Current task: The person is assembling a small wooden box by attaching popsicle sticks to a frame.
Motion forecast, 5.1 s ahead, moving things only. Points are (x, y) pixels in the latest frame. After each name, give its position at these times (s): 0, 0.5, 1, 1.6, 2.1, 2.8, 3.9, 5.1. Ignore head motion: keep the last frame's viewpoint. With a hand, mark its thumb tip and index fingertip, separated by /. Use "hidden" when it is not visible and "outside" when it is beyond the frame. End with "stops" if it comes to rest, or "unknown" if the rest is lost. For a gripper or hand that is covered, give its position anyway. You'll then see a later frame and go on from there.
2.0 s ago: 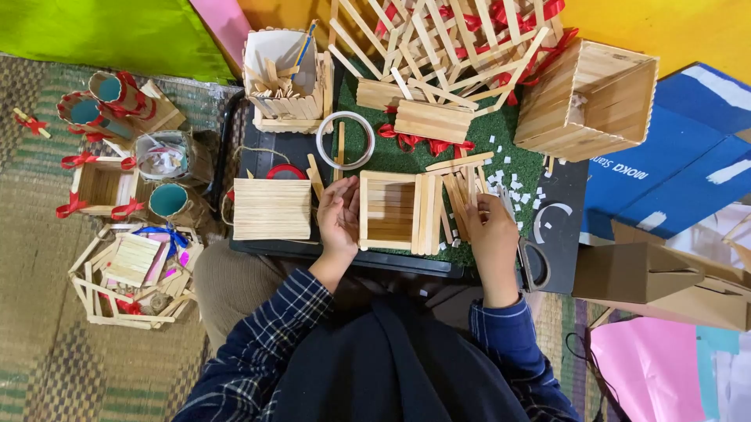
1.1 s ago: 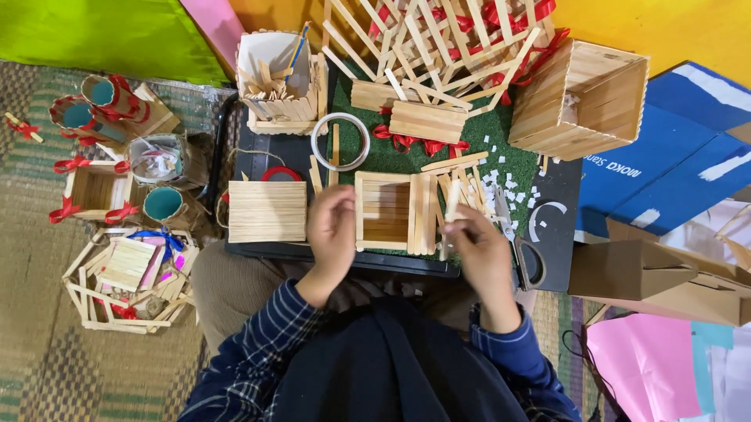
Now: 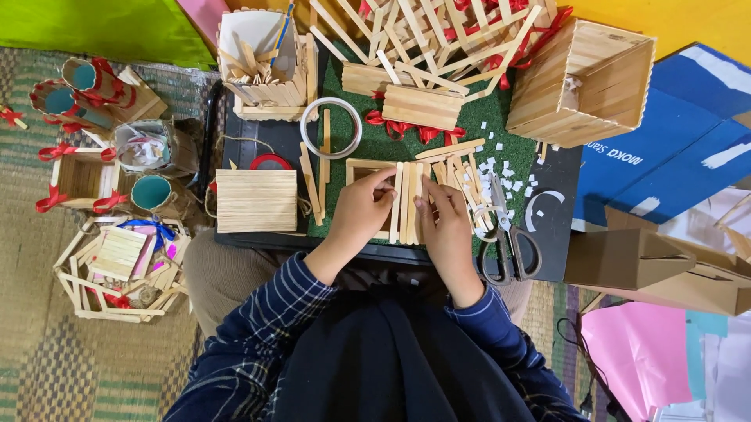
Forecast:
right hand: (419, 199)/(427, 177) (419, 197)/(426, 177) (420, 196)/(427, 175) (421, 197)/(427, 175) (421, 195)/(428, 174) (458, 194)/(461, 183) (422, 207)/(429, 191) (419, 202)/(423, 185)

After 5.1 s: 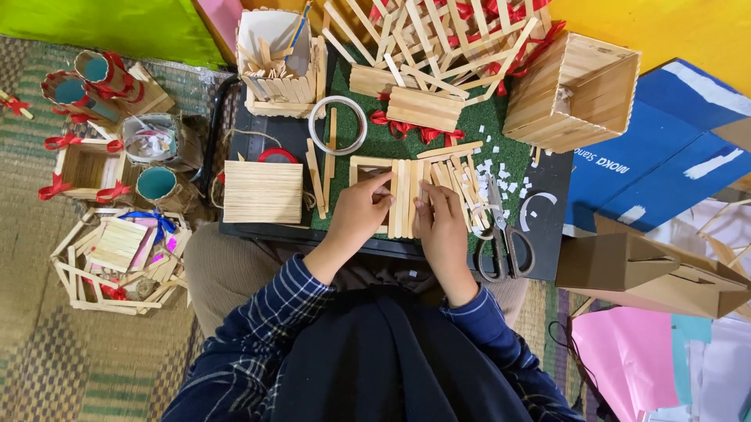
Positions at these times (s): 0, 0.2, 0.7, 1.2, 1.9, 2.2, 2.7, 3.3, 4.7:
left hand: (392, 200)/(394, 174) (392, 199)/(394, 172) (393, 199)/(392, 176) (393, 200)/(394, 176) (387, 197)/(390, 177) (386, 194)/(388, 177) (385, 197)/(389, 177) (387, 197)/(391, 176) (382, 203)/(378, 167)
right hand: (420, 200)/(425, 184) (420, 198)/(426, 183) (420, 199)/(426, 182) (420, 199)/(425, 183) (422, 198)/(426, 181) (421, 199)/(426, 181) (422, 199)/(426, 183) (423, 199)/(427, 183) (466, 206)/(466, 192)

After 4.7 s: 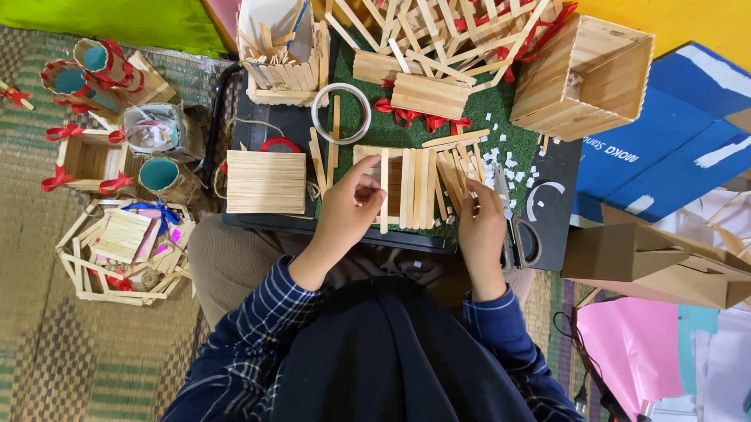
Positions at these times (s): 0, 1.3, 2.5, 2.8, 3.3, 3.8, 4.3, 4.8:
metal scissors with dark handles: (512, 219) (550, 203) (495, 259) (495, 254) (494, 253) (497, 255) stops
wooden popsicle stick: (384, 191) (395, 196) (421, 215) (429, 214) (434, 216) (440, 223) (446, 226) (446, 227)
left hand: (383, 195)/(378, 158) (395, 194)/(398, 166) (416, 213)/(460, 182) (424, 215)/(470, 181) (429, 220)/(476, 187) (435, 225)/(481, 192) (442, 230)/(491, 196) (443, 236)/(488, 199)
right hand: (468, 196)/(468, 183) (547, 227)/(575, 229) (521, 311)/(487, 260) (519, 308)/(492, 259) (517, 309)/(498, 263) (504, 311)/(495, 266) (507, 310)/(497, 271) (502, 307)/(499, 274)

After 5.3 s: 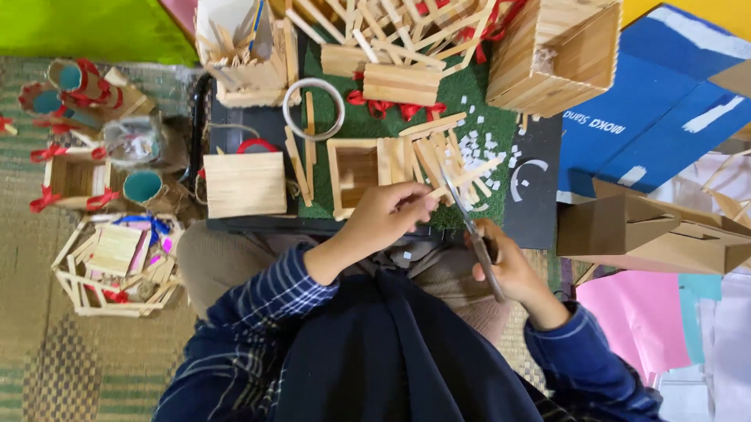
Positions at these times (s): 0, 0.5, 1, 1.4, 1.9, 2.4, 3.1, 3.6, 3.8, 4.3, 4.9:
metal scissors with dark handles: (472, 230) (457, 226) (479, 199) (465, 180) (453, 210) stops
wooden popsicle stick: (441, 191) (435, 188) (416, 172) (394, 187) (374, 189) (380, 166) (398, 201) (385, 184) (382, 181) (396, 199) (394, 203)
left hand: (432, 206)/(437, 198) (428, 189)/(430, 201) (405, 181)/(416, 181) (385, 188)/(385, 184) (382, 195)/(384, 186) (386, 182)/(385, 167) (389, 207)/(400, 195) (377, 194)/(386, 172) (372, 185)/(372, 156) (391, 205)/(394, 189) (386, 207)/(390, 191)
right hand: (472, 286)/(468, 248) (470, 261)/(445, 246) (470, 227)/(503, 219) (487, 182)/(507, 174) (434, 113)/(435, 112) (462, 112)/(465, 109) (422, 187)/(411, 186) (422, 201)/(421, 193) (426, 197)/(424, 189) (421, 194)/(413, 193) (407, 206)/(406, 200)

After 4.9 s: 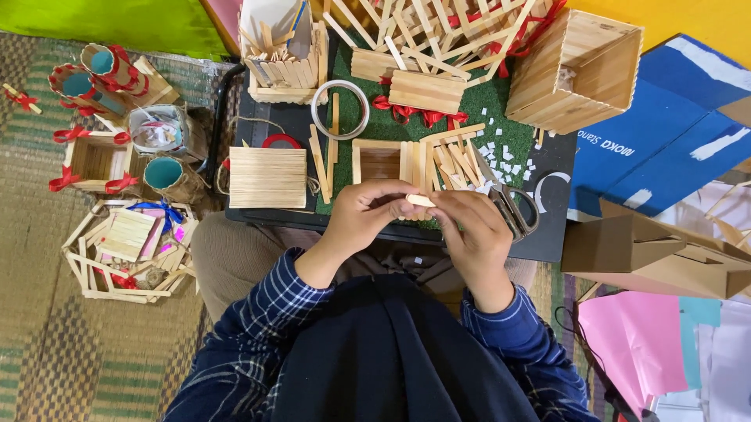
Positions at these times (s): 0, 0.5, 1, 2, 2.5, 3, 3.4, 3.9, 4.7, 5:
metal scissors with dark handles: (500, 192) (500, 192) (500, 192) (502, 192) (502, 186) (492, 220) (493, 221) (490, 220) (483, 220) (481, 220)
wooden popsicle stick: (419, 200) (416, 213) (420, 204) (420, 179) (410, 161) (431, 149) (446, 157) (452, 172) (452, 172) (457, 176)
left hand: (411, 204)/(415, 189) (406, 213)/(412, 201) (413, 208)/(410, 197) (407, 183)/(394, 173) (400, 165)/(390, 157) (426, 152)/(419, 149) (437, 163)/(429, 160) (442, 176)/(448, 166) (437, 173)/(453, 164) (458, 178)/(461, 186)
right hand: (431, 204)/(432, 198) (431, 211)/(429, 206) (433, 201)/(431, 199) (495, 215)/(519, 202) (498, 206)/(513, 197) (494, 264)/(470, 231) (494, 259)/(465, 220) (491, 254)/(463, 225) (474, 247)/(465, 234) (469, 251)/(464, 237)

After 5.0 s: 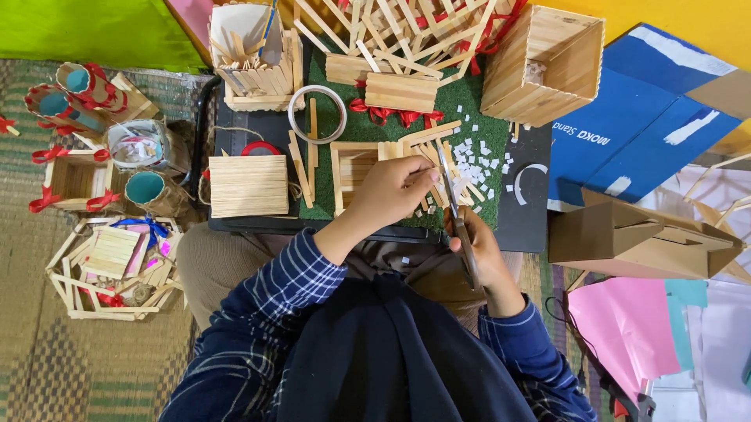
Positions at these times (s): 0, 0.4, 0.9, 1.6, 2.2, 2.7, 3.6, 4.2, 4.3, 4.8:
metal scissors with dark handles: (458, 217) (458, 217) (463, 216) (468, 213) (475, 209) (485, 195) (473, 193) stops
wooden popsicle stick: (432, 175) (439, 175) (450, 174) (456, 175) (465, 179) (463, 176) (421, 217) (405, 225) (405, 225) (404, 218)
left hand: (433, 177)/(437, 185) (434, 179)/(441, 188) (447, 175)/(451, 184) (453, 177)/(456, 187) (462, 184)/(466, 191) (462, 178)/(470, 186) (419, 217)/(424, 228) (400, 228)/(409, 219) (400, 228)/(411, 217) (395, 219)/(406, 205)
right hand: (451, 249)/(447, 235) (463, 247)/(439, 224) (460, 240)/(447, 230) (460, 218)/(450, 220) (472, 215)/(454, 219) (465, 210)/(491, 210) (460, 211)/(459, 194) (416, 224)/(411, 217) (416, 224)/(411, 216) (422, 222)/(418, 215)

